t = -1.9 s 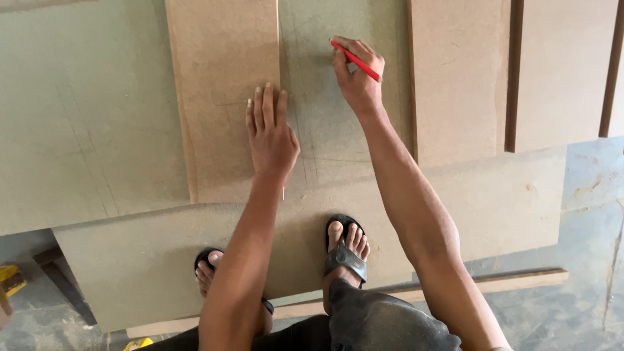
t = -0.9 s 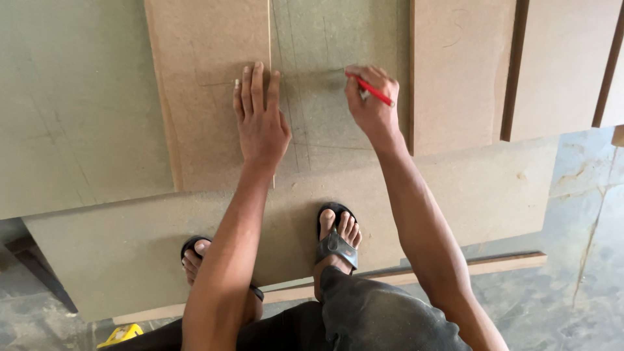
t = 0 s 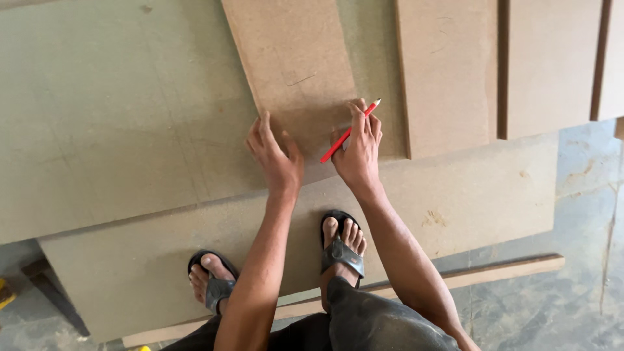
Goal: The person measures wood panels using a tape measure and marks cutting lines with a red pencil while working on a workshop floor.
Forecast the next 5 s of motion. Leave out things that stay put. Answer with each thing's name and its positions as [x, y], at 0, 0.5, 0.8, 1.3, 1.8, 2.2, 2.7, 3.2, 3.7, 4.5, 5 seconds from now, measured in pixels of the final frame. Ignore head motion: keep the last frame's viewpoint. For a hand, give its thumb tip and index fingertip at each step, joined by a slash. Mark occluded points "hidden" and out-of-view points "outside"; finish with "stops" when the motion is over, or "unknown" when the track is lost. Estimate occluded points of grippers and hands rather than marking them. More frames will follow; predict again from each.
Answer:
red pencil: [350, 132] [375, 131] [377, 130] [381, 130] [381, 128] [382, 128] [377, 128] [320, 115] [409, 69] hidden hidden
small brown MDF panel marked 4: [297, 76] [341, 78] [343, 79] [342, 80] [341, 81] [341, 81] [338, 81] [338, 62] stops
left hand: [284, 135]/[266, 113] [319, 128]/[302, 105] [319, 128]/[301, 105] [319, 130]/[301, 106] [315, 132]/[301, 107] [315, 131]/[300, 106] [313, 131]/[298, 105] [291, 91]/[303, 75] [190, 111]/[231, 130] unknown
right hand: [336, 134]/[350, 105] [358, 133]/[379, 106] [359, 134]/[379, 106] [363, 134]/[380, 106] [361, 135]/[380, 105] [359, 135]/[381, 104] [355, 132]/[376, 103] [305, 101]/[301, 84] [382, 31]/[354, 36] unknown

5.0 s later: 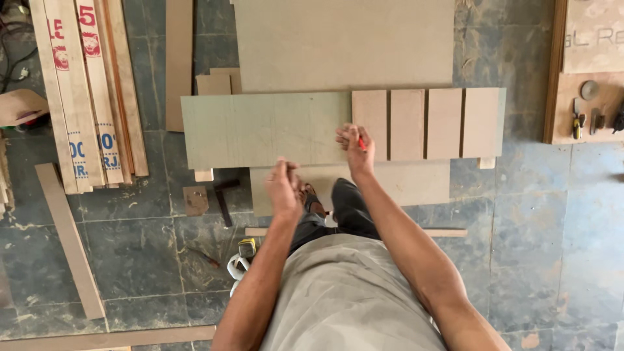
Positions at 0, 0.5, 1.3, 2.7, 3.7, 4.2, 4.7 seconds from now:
red pencil: [360, 141] [350, 22] outside outside outside outside outside
left hand: [284, 158]/[298, 166] [324, 32]/[328, 29] outside outside outside outside outside
right hand: [351, 127]/[343, 127] [343, 5]/[327, 3] outside outside outside outside outside

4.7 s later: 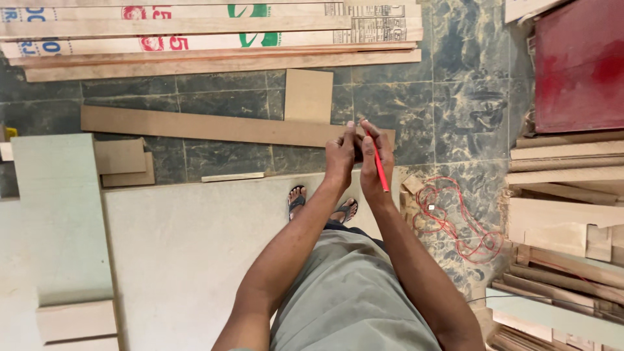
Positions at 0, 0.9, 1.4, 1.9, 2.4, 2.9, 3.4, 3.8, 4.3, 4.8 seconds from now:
red pencil: [377, 161] [413, 170] [426, 179] [418, 182] [390, 180] [390, 170] [387, 157] [397, 155] [409, 156] [423, 165]
left hand: [351, 123]/[362, 143] [381, 133]/[401, 139] [398, 154]/[410, 148] [384, 147]/[398, 151] [363, 142]/[376, 151] [357, 136]/[367, 144] [354, 136]/[366, 132] [369, 145]/[373, 142] [379, 156]/[378, 152] [392, 159]/[390, 153]
right hand: [369, 139]/[365, 123] [412, 146]/[410, 130] [424, 149]/[418, 134] [417, 151]/[410, 139] [388, 156]/[386, 144] [380, 146]/[375, 135] [376, 133]/[374, 120] [393, 133]/[391, 123] [409, 135]/[408, 128] [425, 144]/[423, 136]

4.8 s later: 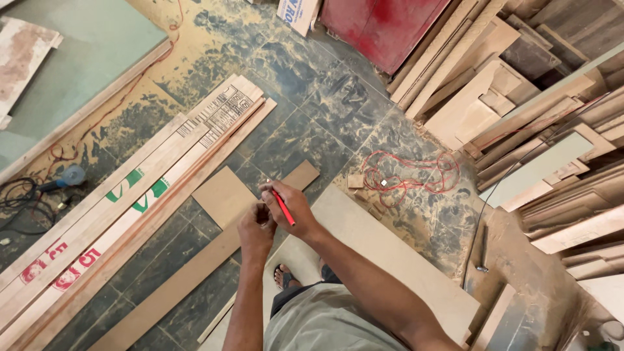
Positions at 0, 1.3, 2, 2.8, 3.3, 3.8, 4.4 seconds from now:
red pencil: [281, 205] [277, 203] [202, 309] outside outside outside outside
left hand: [273, 212]/[269, 209] [261, 206]/[252, 212] [202, 333]/[204, 330] outside [410, 342]/[407, 334] [401, 331]/[398, 324] outside
right hand: [265, 193]/[263, 187] [251, 196]/[246, 191] [182, 333]/[176, 337] outside outside [391, 348]/outside outside

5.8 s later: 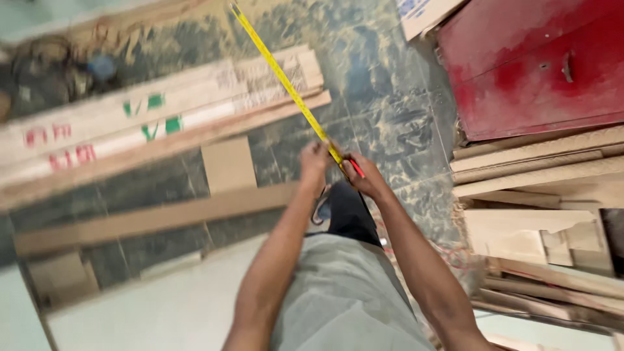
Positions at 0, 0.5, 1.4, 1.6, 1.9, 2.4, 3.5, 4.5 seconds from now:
red pencil: [356, 167] [389, 30] outside outside outside outside outside outside
yellow and black tape measure: [344, 166] [382, 30] outside outside outside outside outside outside
left hand: [325, 139]/[331, 142] [366, 12]/[370, 17] outside outside outside outside outside outside
right hand: [344, 161]/[343, 158] [383, 22]/[382, 21] outside outside outside outside outside outside

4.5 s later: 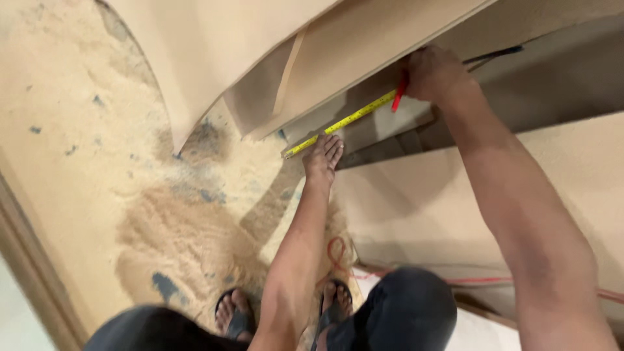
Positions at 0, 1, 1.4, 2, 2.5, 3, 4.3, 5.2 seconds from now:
red pencil: [400, 93] [327, 164] [310, 167] [288, 172] [300, 202] outside hidden hidden
yellow and black tape measure: [409, 88] [319, 158] [302, 198] [288, 213] [274, 228] hidden hidden hidden
left hand: [321, 135]/[329, 138] [300, 155]/[324, 149] [284, 173]/[305, 165] [294, 172]/[310, 160] [271, 226]/[259, 194] unknown
right hand: [405, 83]/[406, 71] [317, 159]/[332, 157] [307, 169]/[320, 157] [285, 168]/[298, 158] [275, 209]/[277, 198] unknown

